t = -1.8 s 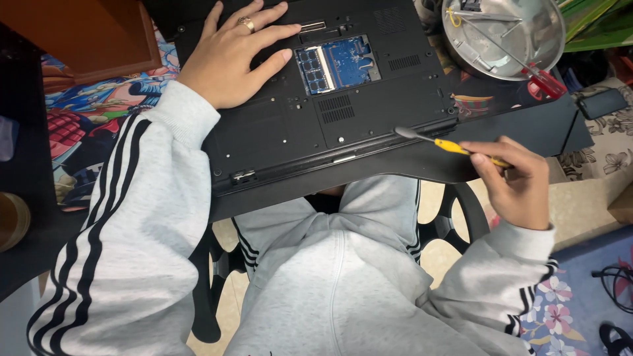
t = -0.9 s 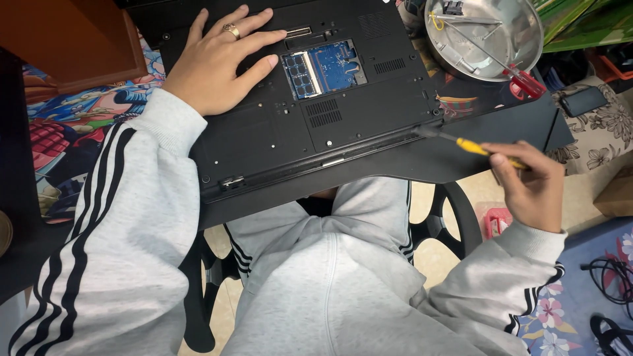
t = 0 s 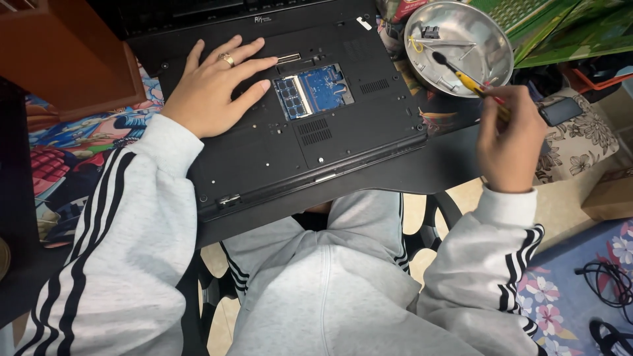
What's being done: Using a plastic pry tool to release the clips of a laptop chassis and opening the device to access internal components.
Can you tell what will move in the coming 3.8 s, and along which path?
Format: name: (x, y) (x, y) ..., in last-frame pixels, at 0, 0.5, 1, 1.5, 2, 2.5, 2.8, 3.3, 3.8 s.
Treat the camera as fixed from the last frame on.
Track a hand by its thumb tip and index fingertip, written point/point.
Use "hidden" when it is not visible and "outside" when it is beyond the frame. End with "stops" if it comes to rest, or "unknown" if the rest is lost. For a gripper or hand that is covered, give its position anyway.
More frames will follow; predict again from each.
yellow-handled pry tool: (471, 83) (459, 71) (454, 77) stops
silver and black HP laptop: (294, 105) (294, 105) (294, 105) (294, 105) (296, 110) (298, 118) (301, 129) stops
left hand: (264, 84)/(275, 60) (265, 84)/(275, 61) (254, 89)/(264, 63) (203, 191)/(165, 158) (229, 199)/(183, 170) (255, 215)/(185, 185) (274, 233)/(201, 205) (266, 227)/(235, 181) (266, 232)/(239, 188)
right hand: (493, 100)/(489, 97) (482, 89)/(474, 77) (477, 99)/(473, 84) (430, 141)/(444, 113) (399, 139)/(423, 105) (396, 153)/(420, 120) (402, 152)/(421, 124) (391, 156)/(400, 130) (299, 210)/(307, 166)

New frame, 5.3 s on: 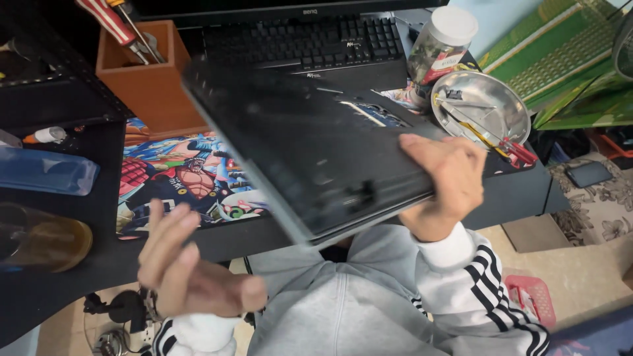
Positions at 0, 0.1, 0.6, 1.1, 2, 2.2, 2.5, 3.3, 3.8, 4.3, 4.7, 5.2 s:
silver and black HP laptop: (326, 148) (321, 134) (457, 83) (430, 91) (347, 148) (339, 157) (340, 162) (347, 157) (349, 155) (353, 150) (355, 147) (350, 151)
left hand: (255, 285)/(190, 255) (235, 259)/(187, 229) (312, 203)/(296, 174) (329, 184)/(338, 204) (242, 173)/(241, 159) (239, 173)/(239, 165) (244, 171)/(248, 170) (253, 175)/(237, 204) (327, 234)/(313, 179) (326, 217)/(310, 176) (327, 208)/(307, 170) (312, 214)/(307, 184)
right hand: (405, 171)/(406, 148) (413, 164)/(424, 141) (489, 139)/(548, 142) (581, 149)/(550, 85) (385, 185)/(375, 187) (376, 194)/(367, 197) (375, 198)/(364, 197) (393, 194)/(410, 228) (397, 194)/(361, 223) (390, 204)/(381, 221) (415, 190)/(411, 221) (396, 202)/(417, 216)

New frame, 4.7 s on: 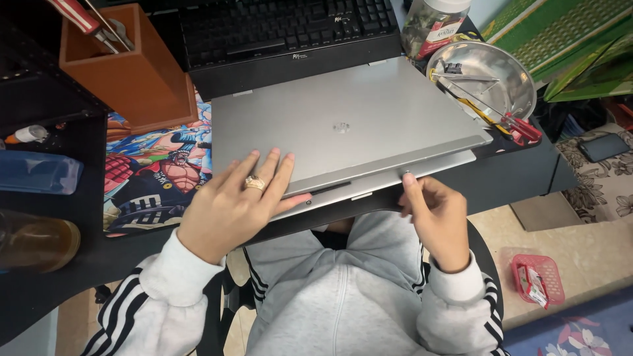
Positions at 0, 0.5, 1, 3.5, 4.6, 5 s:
silver and black HP laptop: (341, 132) (337, 136) (336, 136) (325, 129) stops
left hand: (313, 198)/(287, 160) (298, 204)/(291, 174) (304, 209)/(290, 173) outside (188, 36)/(197, 38) (188, 34)/(185, 13)
right hand: (407, 175)/(404, 208) (388, 188)/(410, 202) (375, 193)/(395, 191) (371, 194)/(391, 184) stops

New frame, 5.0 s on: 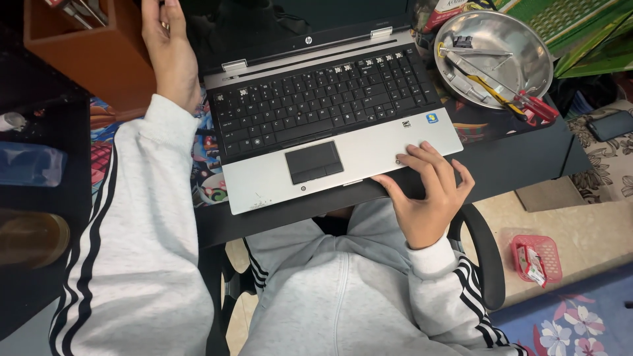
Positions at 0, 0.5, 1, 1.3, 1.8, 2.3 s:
left hand: outside outside (175, 27)/(173, 22) stops
right hand: (373, 171)/(399, 162) (373, 170)/(398, 159) (530, 115)/(527, 123) (529, 104)/(534, 103) (515, 107)/(523, 104) (519, 102)/(522, 106)

